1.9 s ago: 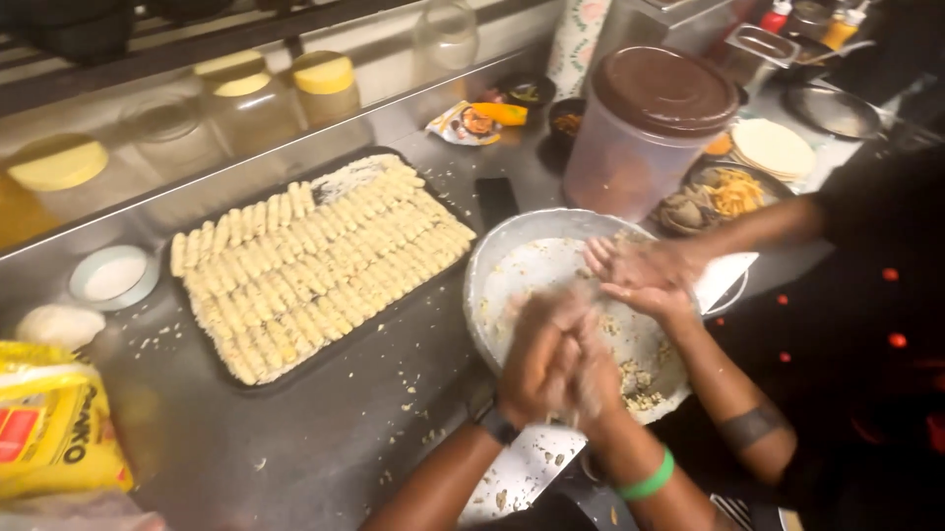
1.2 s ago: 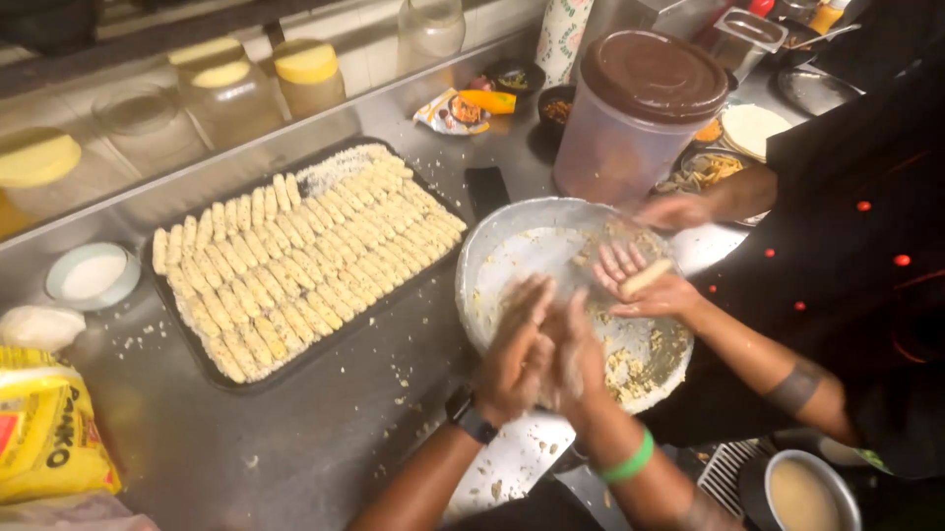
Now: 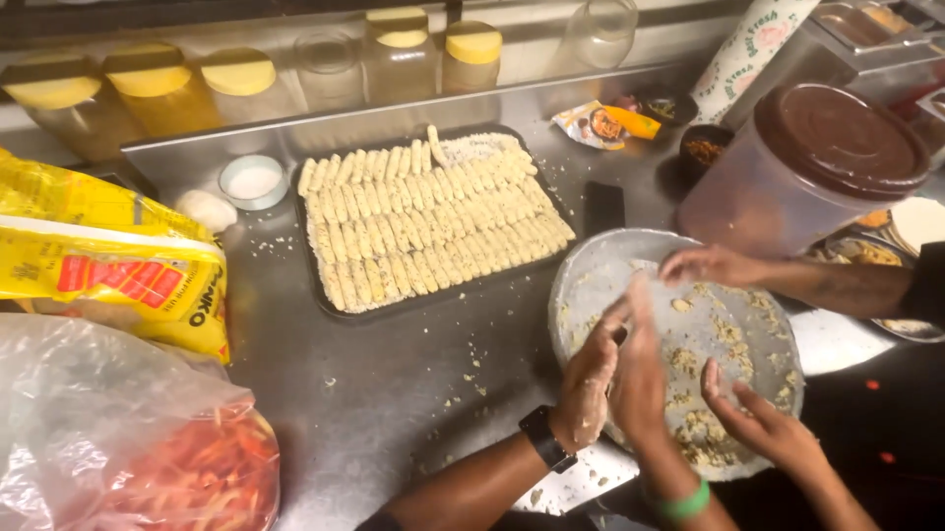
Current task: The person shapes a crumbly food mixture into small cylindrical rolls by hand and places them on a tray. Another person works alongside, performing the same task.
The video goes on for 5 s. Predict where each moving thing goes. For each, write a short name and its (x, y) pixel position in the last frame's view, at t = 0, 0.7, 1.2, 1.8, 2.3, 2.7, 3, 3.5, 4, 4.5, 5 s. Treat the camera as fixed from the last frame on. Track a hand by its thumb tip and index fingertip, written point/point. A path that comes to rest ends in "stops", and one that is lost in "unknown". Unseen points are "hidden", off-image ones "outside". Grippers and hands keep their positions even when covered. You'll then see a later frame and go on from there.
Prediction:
pale speckled food roll: hidden (634, 374) hidden hidden hidden hidden hidden (601, 372) hidden hidden hidden
left hand: (598, 347)/(626, 292) (631, 399)/(670, 328) (572, 342)/(619, 340) (549, 332)/(608, 322) (555, 340)/(580, 311) (528, 323)/(599, 316) (530, 329)/(597, 337) (608, 361)/(610, 334) (632, 474)/(654, 361) (620, 490)/(649, 369) (613, 468)/(646, 365)
right hand: (627, 324)/(632, 289) (707, 321)/(634, 296) (590, 351)/(625, 292) (567, 338)/(608, 320) (580, 382)/(570, 324) (544, 395)/(559, 325) (576, 342)/(595, 294) (645, 353)/(587, 337) (728, 405)/(671, 305) (709, 349)/(663, 286) (710, 368)/(676, 297)

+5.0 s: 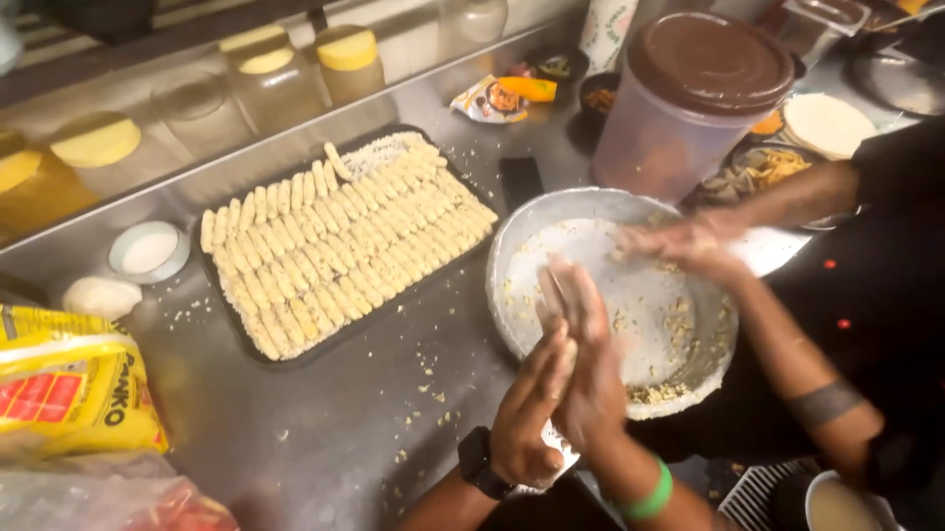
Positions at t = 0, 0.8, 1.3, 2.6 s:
pale speckled food roll: hidden (509, 359) (511, 339) (410, 311)
left hand: (551, 461)/(566, 344) (456, 355)/(491, 325) (499, 419)/(495, 321) (437, 340)/(369, 282)
right hand: (618, 333)/(580, 267) (558, 338)/(499, 352) (549, 390)/(522, 303) (462, 280)/(402, 296)

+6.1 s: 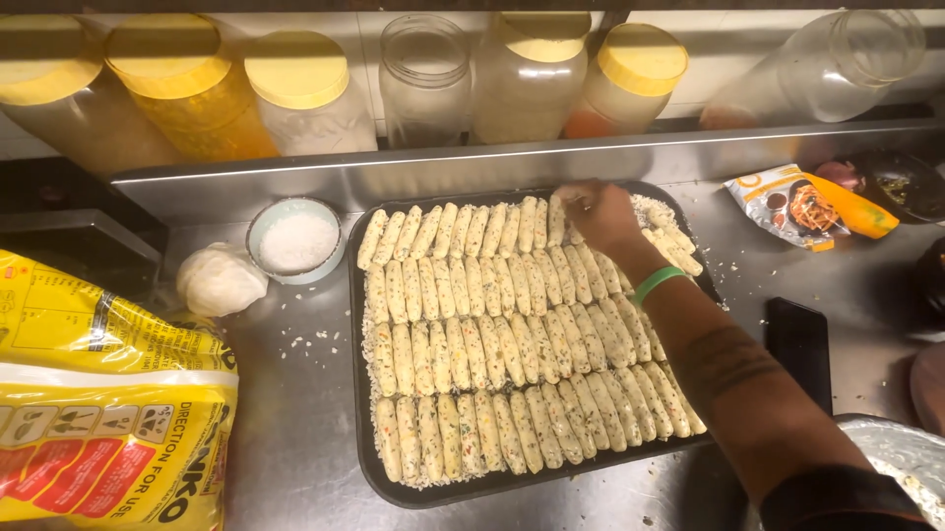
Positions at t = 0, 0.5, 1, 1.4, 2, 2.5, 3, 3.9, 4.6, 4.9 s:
large round metal mixing bowl: (893, 465) (893, 465) (893, 465) outside outside outside outside outside outside outside
right hand: (566, 209)/(564, 198) (573, 214)/(581, 199) (789, 526)/(771, 520) outside (822, 472)/(837, 454) outside outside outside outside outside

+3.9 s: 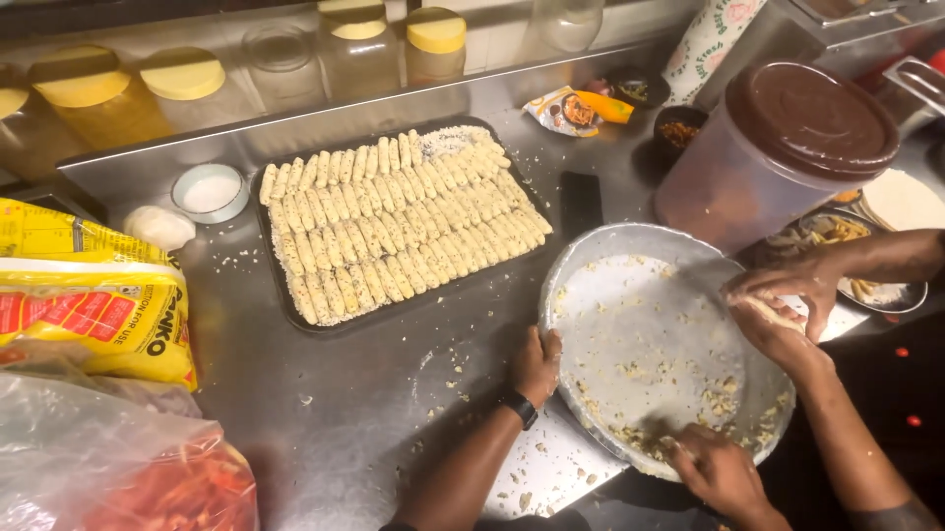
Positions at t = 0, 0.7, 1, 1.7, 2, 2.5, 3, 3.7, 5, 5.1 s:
large round metal mixing bowl: (667, 351) (669, 354) (664, 355) (670, 336) (670, 336) (670, 336) (663, 329) (668, 343) stops
pale speckled food roll: hidden hidden hidden (592, 326) (604, 335) (624, 350) (643, 364) hidden hidden hidden
left hand: (557, 333)/(547, 337) (561, 332)/(550, 334) (561, 333)/(550, 335) (584, 303)/(593, 298) (623, 346)/(631, 295) (530, 316)/(518, 298) (556, 325)/(532, 295) (656, 372)/(677, 320) (625, 362)/(626, 308) (630, 358)/(632, 305)
right hand: (674, 450)/(676, 451) (746, 299)/(710, 279) (757, 330)/(721, 286) (682, 339)/(649, 327) (623, 344)/(609, 336) (639, 367)/(630, 378) (691, 343)/(639, 342) (635, 366)/(597, 344) (687, 317)/(623, 315) (678, 315)/(624, 302)

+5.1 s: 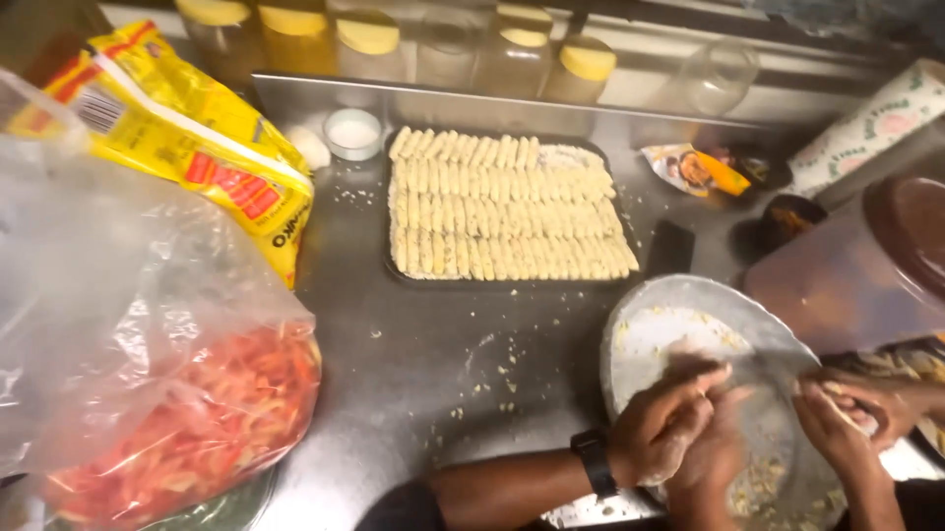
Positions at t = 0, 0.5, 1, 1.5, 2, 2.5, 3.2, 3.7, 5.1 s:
left hand: (706, 409)/(716, 363) (685, 428)/(699, 387) (693, 426)/(716, 386) (682, 426)/(702, 388) (691, 427)/(708, 390) (699, 437)/(717, 407) (666, 417)/(686, 367) (615, 377)/(655, 387) (596, 368)/(655, 389)
right hand: (750, 395)/(695, 368) (717, 416)/(675, 384) (795, 392)/(778, 368) (823, 405)/(792, 372) (721, 428)/(675, 399) (726, 433)/(666, 397) (665, 411)/(658, 385) (659, 400)/(690, 366) (608, 414)/(652, 364)

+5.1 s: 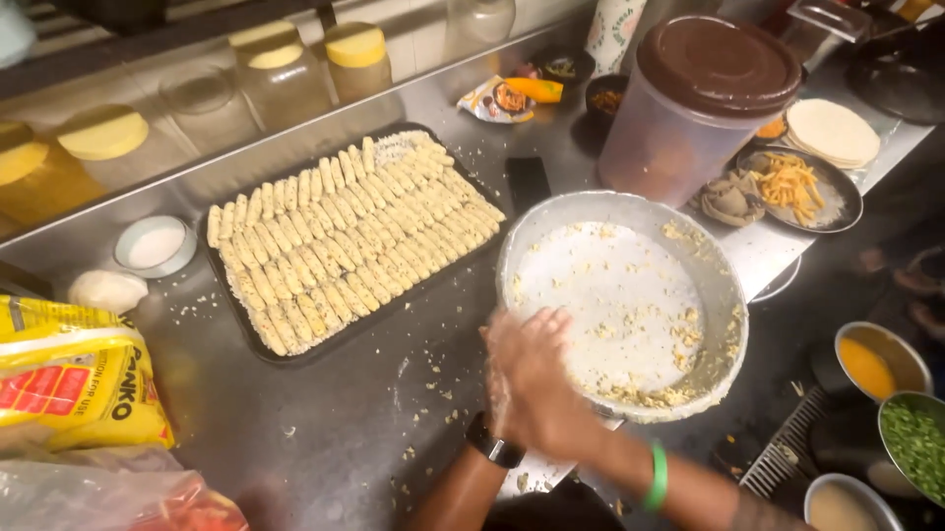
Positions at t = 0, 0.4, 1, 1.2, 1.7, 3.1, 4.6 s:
pale speckled food roll: hidden hidden (523, 345) (534, 350) hidden (534, 372) hidden
left hand: (486, 328)/(548, 311) (485, 325)/(547, 309) (474, 339)/(542, 324) (487, 337)/(547, 325) (570, 453)/(582, 340) (492, 349)/(516, 296) (570, 442)/(597, 347)
right hand: (507, 369)/(519, 303) (524, 370)/(506, 314) (516, 384)/(511, 316) (570, 324)/(551, 299) (627, 337)/(576, 279) (554, 368)/(536, 301) (619, 315)/(552, 282)

